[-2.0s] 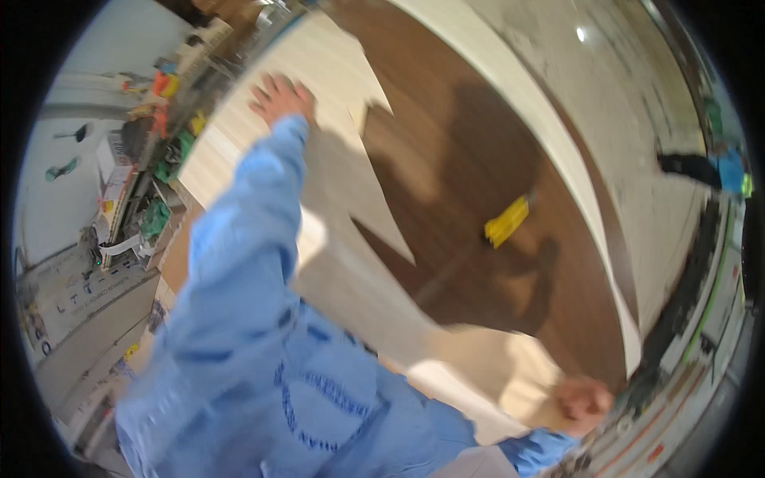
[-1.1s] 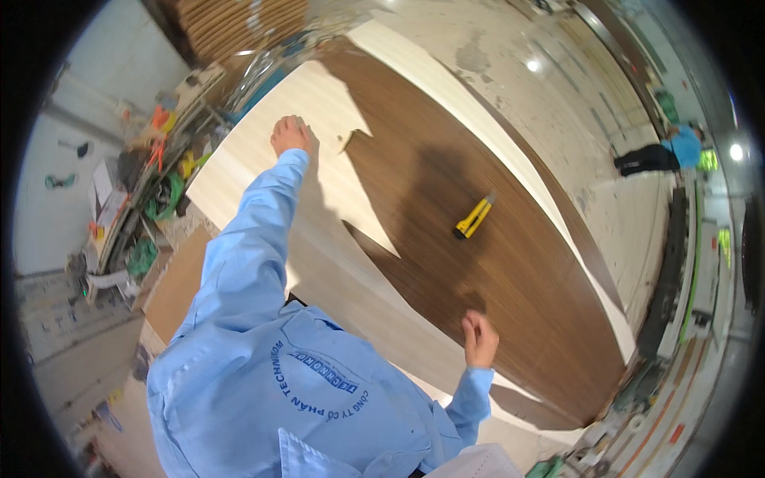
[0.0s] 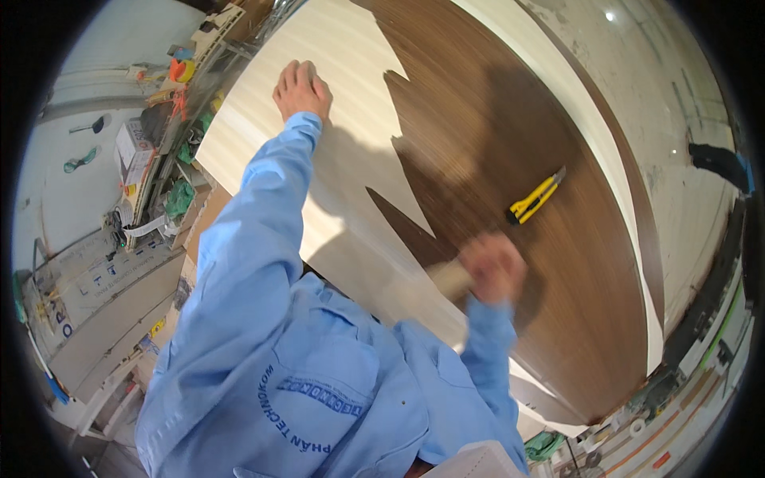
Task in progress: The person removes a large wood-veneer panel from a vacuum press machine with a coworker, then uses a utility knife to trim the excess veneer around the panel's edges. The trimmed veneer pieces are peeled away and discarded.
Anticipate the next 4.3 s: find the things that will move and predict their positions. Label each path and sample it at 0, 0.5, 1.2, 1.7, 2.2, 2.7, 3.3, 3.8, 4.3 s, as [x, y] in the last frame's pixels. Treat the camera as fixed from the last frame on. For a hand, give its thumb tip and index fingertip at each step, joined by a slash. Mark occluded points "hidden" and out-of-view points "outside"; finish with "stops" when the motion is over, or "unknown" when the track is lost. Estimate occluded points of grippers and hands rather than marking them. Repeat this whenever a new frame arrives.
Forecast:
yellow utility knife: [535, 197] [535, 197] [540, 206] [479, 58] outside outside outside outside outside
left hand: [317, 79]/[309, 63] [321, 70]/[308, 56] outside outside outside stops
right hand: [498, 259]/[499, 267] [484, 362]/[493, 354] [532, 209]/[550, 214] [491, 83]/[486, 83] outside outside [404, 1]/[415, 1] [412, 7]/[427, 6] [428, 10]/[446, 7]

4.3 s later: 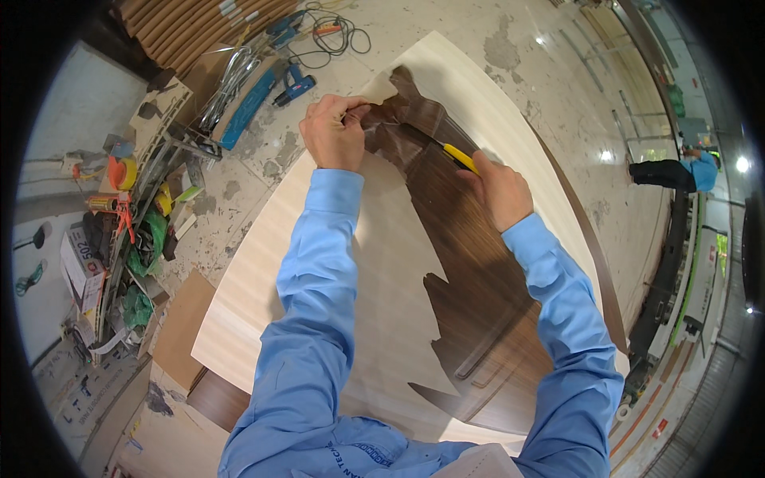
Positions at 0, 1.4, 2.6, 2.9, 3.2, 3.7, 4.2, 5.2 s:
yellow utility knife: [454, 153] [552, 312] [555, 365] stops
long brown and cream veneer strip: [388, 117] [452, 145] [446, 181] [422, 153] [393, 106] [462, 211] [551, 374] [489, 354]
left hand: [360, 106]/[365, 102] [450, 157]/[436, 151] [350, 236]/[332, 212] [355, 239]/[334, 212] [360, 238]/[334, 211] [359, 232]/[331, 204] [358, 224]/[330, 196] [489, 339]/[493, 319]
right hand: [463, 172]/[484, 169] [541, 313]/[529, 314] [518, 306]/[535, 296] [433, 172]/[457, 141] [420, 91]/[405, 93] [496, 208]/[472, 231] [584, 430]/[571, 435] [528, 312]/[576, 291]

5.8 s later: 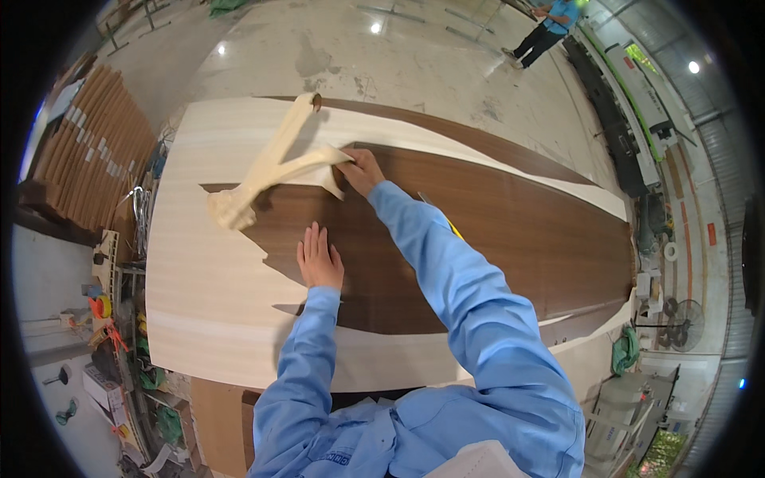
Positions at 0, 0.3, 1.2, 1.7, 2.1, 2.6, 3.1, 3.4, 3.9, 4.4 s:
yellow utility knife: [452, 227] [452, 227] [452, 227] [453, 232] [370, 284] [315, 321] stops
long brown and cream veneer strip: [269, 173] [288, 185] [502, 212] [535, 204] [523, 209] [538, 239] [571, 296] [563, 251] [532, 203] [488, 154]
left hand: [336, 248]/[323, 228] [364, 242]/[340, 226] [342, 245]/[326, 229] [458, 246]/[448, 227] [407, 288]/[399, 270] [476, 257]/[458, 248] [462, 256]/[446, 246] [486, 268]/[475, 257] unknown
right hand: [332, 161]/[328, 167] [341, 161]/[345, 177] [578, 228]/[577, 249] [597, 188]/[590, 210] [582, 200]/[577, 221] [545, 262]/[546, 275] [664, 340]/[660, 347] [629, 288]/[635, 281] [530, 201]/[547, 179] [489, 170]/[491, 163]

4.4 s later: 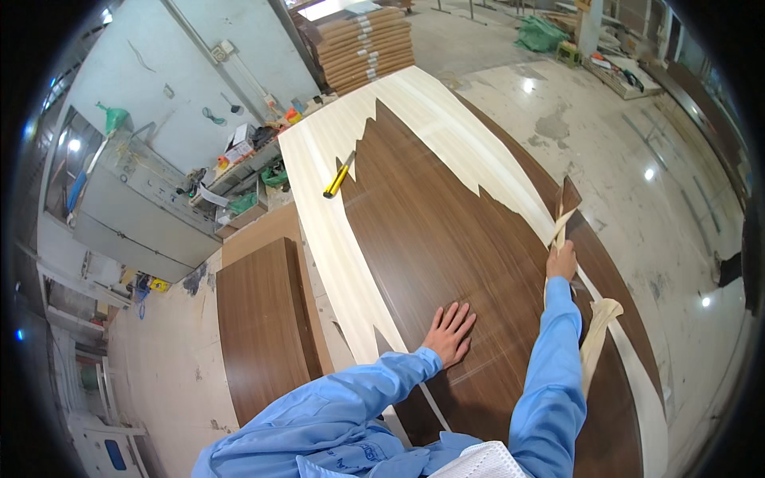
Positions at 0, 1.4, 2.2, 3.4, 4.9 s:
long brown and cream veneer strip: [564, 227] outside [546, 417] outside outside
left hand: [468, 340]/[474, 315] [456, 326]/[465, 305] [519, 431]/[536, 411] [542, 446]/[553, 432] outside
right hand: [558, 246]/[565, 243] outside [582, 407]/[608, 405] outside outside

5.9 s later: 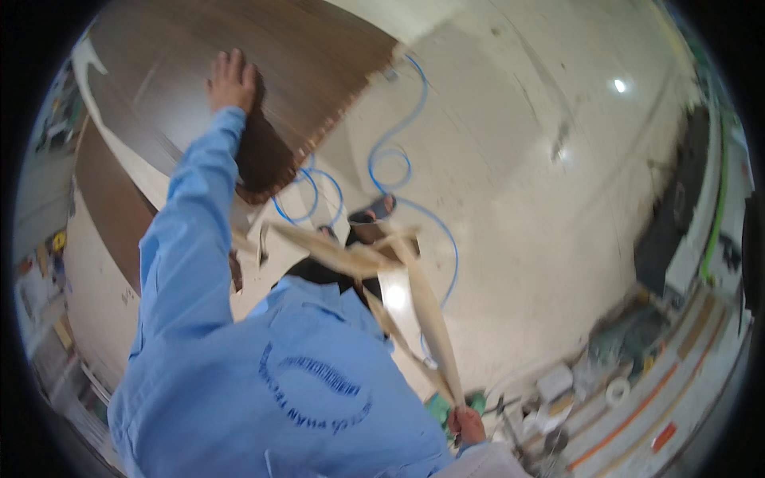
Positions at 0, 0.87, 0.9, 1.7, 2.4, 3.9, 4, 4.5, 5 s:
yellow utility knife: hidden hidden hidden hidden hidden hidden hidden [84, 74] [100, 108]
long brown and cream veneer strip: [388, 269] [303, 235] [328, 184] [328, 184] [328, 184] hidden hidden hidden hidden
left hand: [250, 66]/[235, 49] [264, 267]/[258, 254] [258, 274]/[251, 262] [204, 291]/[221, 295] [176, 272]/[183, 282] unknown
right hand: [456, 401]/[453, 415] [338, 190]/[342, 180] [349, 187]/[351, 181] [237, 143]/[236, 132] [244, 107]/[254, 111] [131, 64]/[130, 73] [129, 63]/[128, 72] [87, 82]/[101, 68] [107, 109]/[118, 100]

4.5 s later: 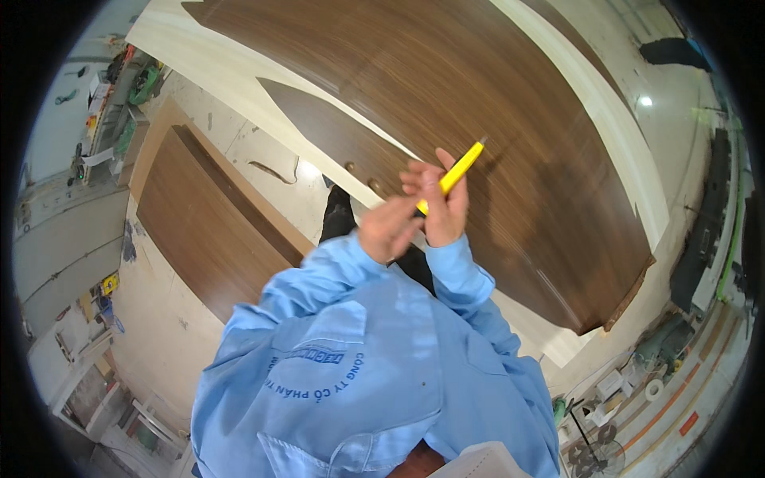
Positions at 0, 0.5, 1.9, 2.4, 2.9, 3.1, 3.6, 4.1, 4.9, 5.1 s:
yellow utility knife: [454, 174] [532, 275] [467, 211] [497, 233] [554, 300] [566, 317] [582, 343] [589, 362] [584, 342] [586, 341]
left hand: [412, 218]/[412, 194] [420, 223]/[428, 211] [429, 205]/[412, 188] [428, 202]/[412, 187] [418, 197]/[403, 181] [411, 193]/[396, 177] [390, 185]/[374, 168] [544, 292]/[550, 287] [540, 286]/[547, 284] [541, 284]/[548, 282]
right hand: [429, 182]/[439, 158] [531, 275]/[526, 257] [475, 195]/[466, 171] [512, 231]/[501, 208] [565, 314]/[560, 295] [576, 335]/[571, 317] [590, 361]/[586, 344] [580, 367]/[590, 356] [585, 348]/[586, 337] [584, 346]/[586, 335]

